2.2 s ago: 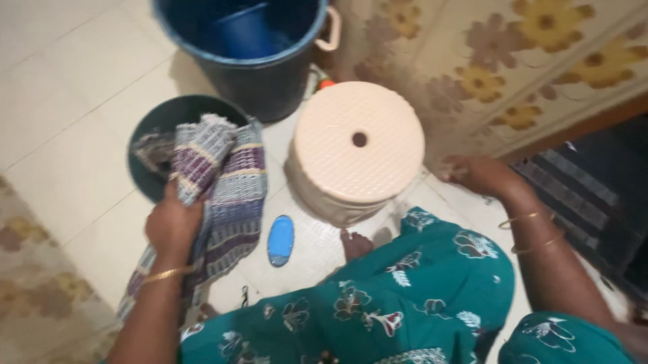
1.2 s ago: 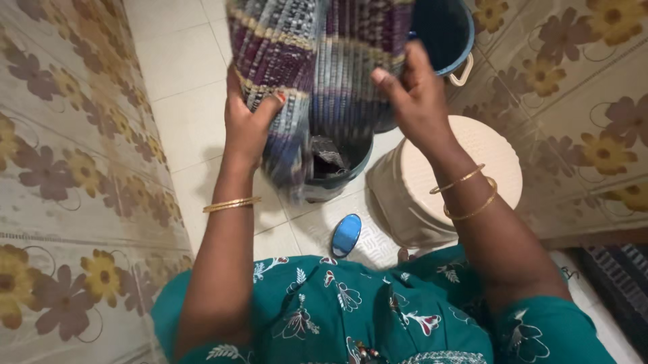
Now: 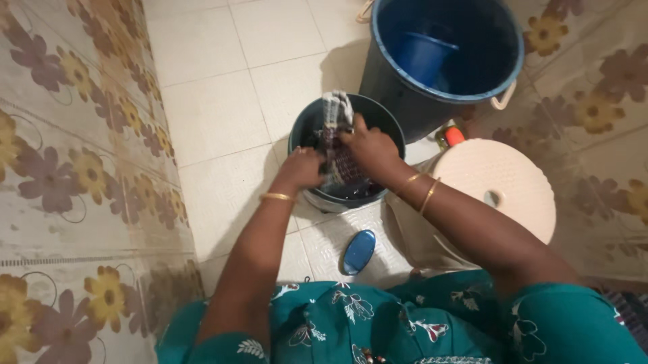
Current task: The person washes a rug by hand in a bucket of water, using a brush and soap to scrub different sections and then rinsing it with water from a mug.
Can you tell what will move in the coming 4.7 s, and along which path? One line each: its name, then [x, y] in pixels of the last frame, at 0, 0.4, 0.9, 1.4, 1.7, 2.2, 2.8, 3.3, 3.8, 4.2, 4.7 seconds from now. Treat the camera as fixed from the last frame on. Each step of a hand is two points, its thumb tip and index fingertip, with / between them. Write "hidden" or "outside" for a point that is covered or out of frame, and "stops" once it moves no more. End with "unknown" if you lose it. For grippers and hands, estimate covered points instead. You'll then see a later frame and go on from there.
striped woven rug: [339, 147] [335, 162] [338, 169] [339, 159] [339, 158] [340, 161] [280, 192] stops
small dark green bucket: [346, 152] [346, 152] [348, 149] [348, 151] [349, 150] [347, 150] [340, 150] [333, 154] [289, 165] [254, 180] [257, 189]
left hand: [323, 175]/[324, 159] [318, 152]/[323, 153] [319, 150]/[320, 147] [317, 149]/[318, 141] [318, 151]/[318, 143] [319, 150]/[320, 142] [316, 153]/[321, 149] [328, 207]/[306, 203] [289, 224]/[268, 218] [275, 238]/[258, 236] [274, 251]/[272, 247]
right hand: [355, 152]/[340, 137] [346, 168]/[334, 162] [347, 168]/[347, 161] [369, 153]/[359, 153] [349, 197]/[333, 185] [347, 188]/[341, 183] [378, 162]/[365, 157] [461, 173]/[469, 162] [419, 177]/[413, 169] [368, 266]/[340, 250] [346, 267]/[330, 261]

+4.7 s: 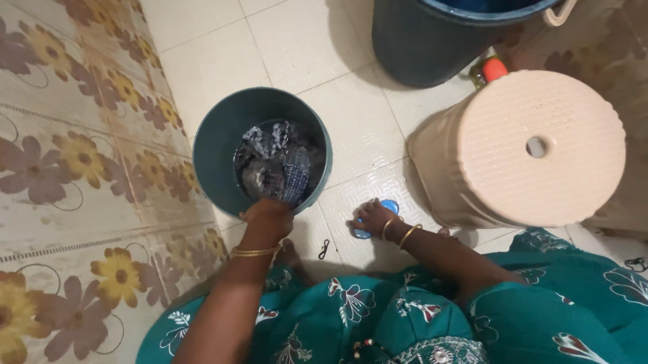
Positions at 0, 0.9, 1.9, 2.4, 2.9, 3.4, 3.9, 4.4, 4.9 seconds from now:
scrub brush with blue soap on its back: [376, 218] [326, 223] [326, 223] [326, 223] [327, 226] [326, 231] [326, 230] [336, 242] [454, 171]
round pale pink plastic stool: [531, 152] [536, 148] [430, 161] [411, 162] stops
left hand: [284, 219]/[283, 214] [288, 212]/[288, 205] [301, 194]/[302, 192] [318, 201]/[298, 196] [318, 209]/[303, 202] [324, 212]/[310, 202] [323, 210]/[311, 199] [321, 208]/[306, 202] [295, 157]/[291, 158]
right hand: [366, 227]/[349, 221] [418, 115]/[415, 117] [406, 148]/[424, 150] [350, 174]/[356, 174] [333, 231]/[324, 222] [332, 232]/[322, 223] [333, 243]/[315, 219] [355, 261]/[322, 231] [458, 209]/[456, 137]

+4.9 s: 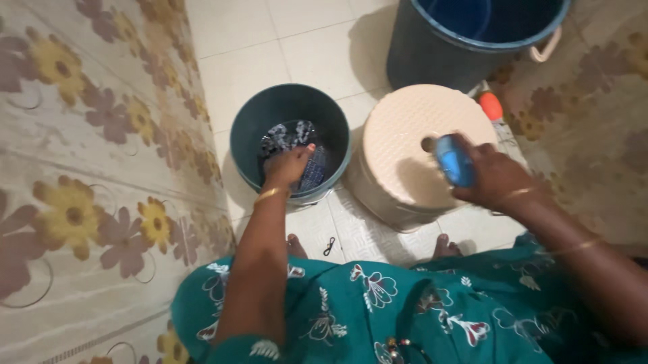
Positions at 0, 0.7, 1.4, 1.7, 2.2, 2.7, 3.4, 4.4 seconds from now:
striped woven rug: [298, 147] [298, 160] [301, 160] [281, 133] [254, 130] [272, 134] [271, 120] [287, 70]
scrub brush with blue soap on its back: [455, 162] [461, 131] [462, 130] [477, 118] [505, 147] [461, 216] hidden hidden
left hand: [311, 150]/[306, 153] [308, 164]/[287, 144] [288, 126]/[290, 128] [252, 101]/[253, 93] [195, 87]/[190, 71] [235, 99]/[234, 87] [250, 69]/[244, 58] [311, 115]/[268, 89]
right hand: [456, 196]/[457, 134] [459, 160]/[468, 106] [462, 162]/[470, 103] [470, 149]/[492, 90] [489, 157]/[524, 125] [453, 203]/[478, 182] [376, 116]/[362, 112] outside/[307, 5]

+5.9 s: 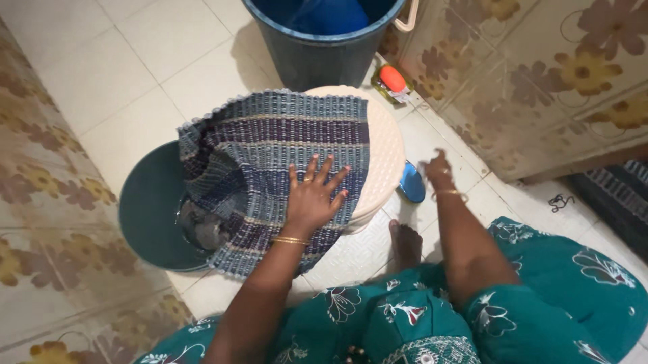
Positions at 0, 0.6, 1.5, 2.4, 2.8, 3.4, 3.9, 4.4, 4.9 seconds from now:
scrub brush with blue soap on its back: [410, 182] [425, 148] [331, 142] [297, 118] [289, 146] [353, 142] [354, 129] [350, 113] [325, 130]
left hand: [346, 193]/[347, 168] [346, 192]/[349, 164] [355, 191]/[355, 173] [352, 193]/[352, 182] [352, 192]/[351, 182] [351, 191]/[345, 188] [353, 193]/[345, 190] [352, 191]/[347, 187] [355, 194]/[357, 185]
right hand: [416, 161]/[432, 146] [410, 159]/[444, 138] [338, 161]/[322, 125] [306, 143]/[283, 109] [307, 168]/[276, 139] [361, 165]/[345, 127] [353, 123]/[352, 104] [347, 133]/[350, 93] [335, 151]/[311, 126]

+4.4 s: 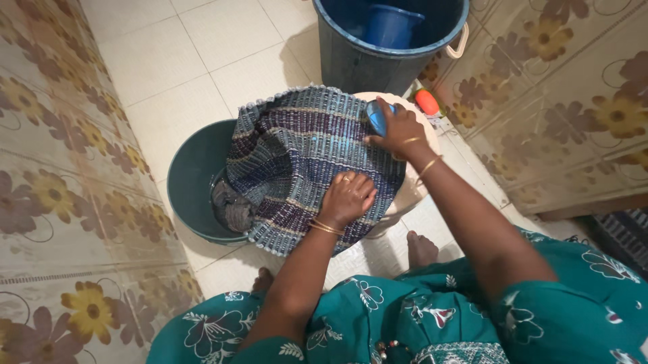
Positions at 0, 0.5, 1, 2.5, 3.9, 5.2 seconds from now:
striped woven rug: [311, 162] [312, 162] [312, 165] [313, 167] [344, 164] [331, 165]
scrub brush with blue soap on its back: [380, 119] [356, 131] [338, 139] [386, 167] [423, 123] [398, 148]
left hand: [374, 192]/[369, 187] [376, 195]/[379, 187] [377, 196]/[375, 188] [332, 148]/[336, 146] [321, 164]/[308, 156] [262, 181]/[265, 184]
right hand: [374, 138]/[382, 102] [361, 152]/[343, 125] [346, 159]/[327, 131] [381, 157]/[384, 153] [412, 113]/[428, 101] [400, 138]/[392, 122]

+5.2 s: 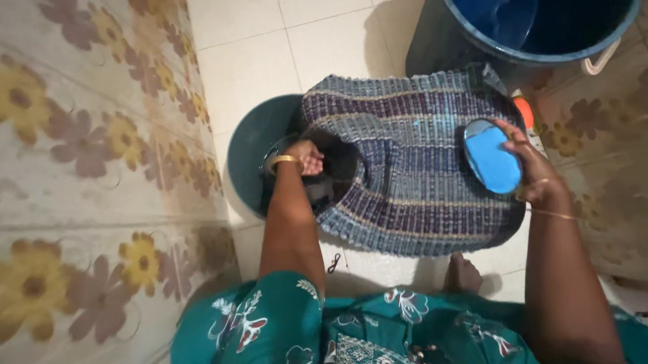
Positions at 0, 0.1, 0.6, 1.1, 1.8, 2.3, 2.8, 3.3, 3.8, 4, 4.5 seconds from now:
striped woven rug: [410, 162] [410, 162] [410, 162] [410, 162] [416, 154] [409, 149] [412, 151] [411, 149] [415, 148] [414, 146] [419, 152]
scrub brush with blue soap on its back: [492, 157] [493, 154] [483, 152] [455, 133] [416, 136] [489, 122] [519, 164] [487, 147] [423, 129] [513, 111] [482, 142]
left hand: [320, 150]/[321, 154] [327, 157]/[329, 164] [289, 154]/[291, 159] [436, 127]/[440, 116] [382, 224]/[404, 199] [384, 225]/[403, 199] [389, 224]/[403, 199] [389, 222]/[403, 197] [385, 218]/[402, 196] [387, 218]/[404, 197] [376, 162]/[382, 154]
right hand: [501, 147]/[493, 124] [506, 143]/[493, 120] [500, 137]/[477, 120] [433, 156]/[456, 109] [409, 161]/[420, 126] [468, 141]/[493, 109] [498, 183]/[531, 151] [469, 168]/[505, 142] [416, 154]/[430, 116] [486, 134]/[520, 100] [463, 154]/[495, 140]

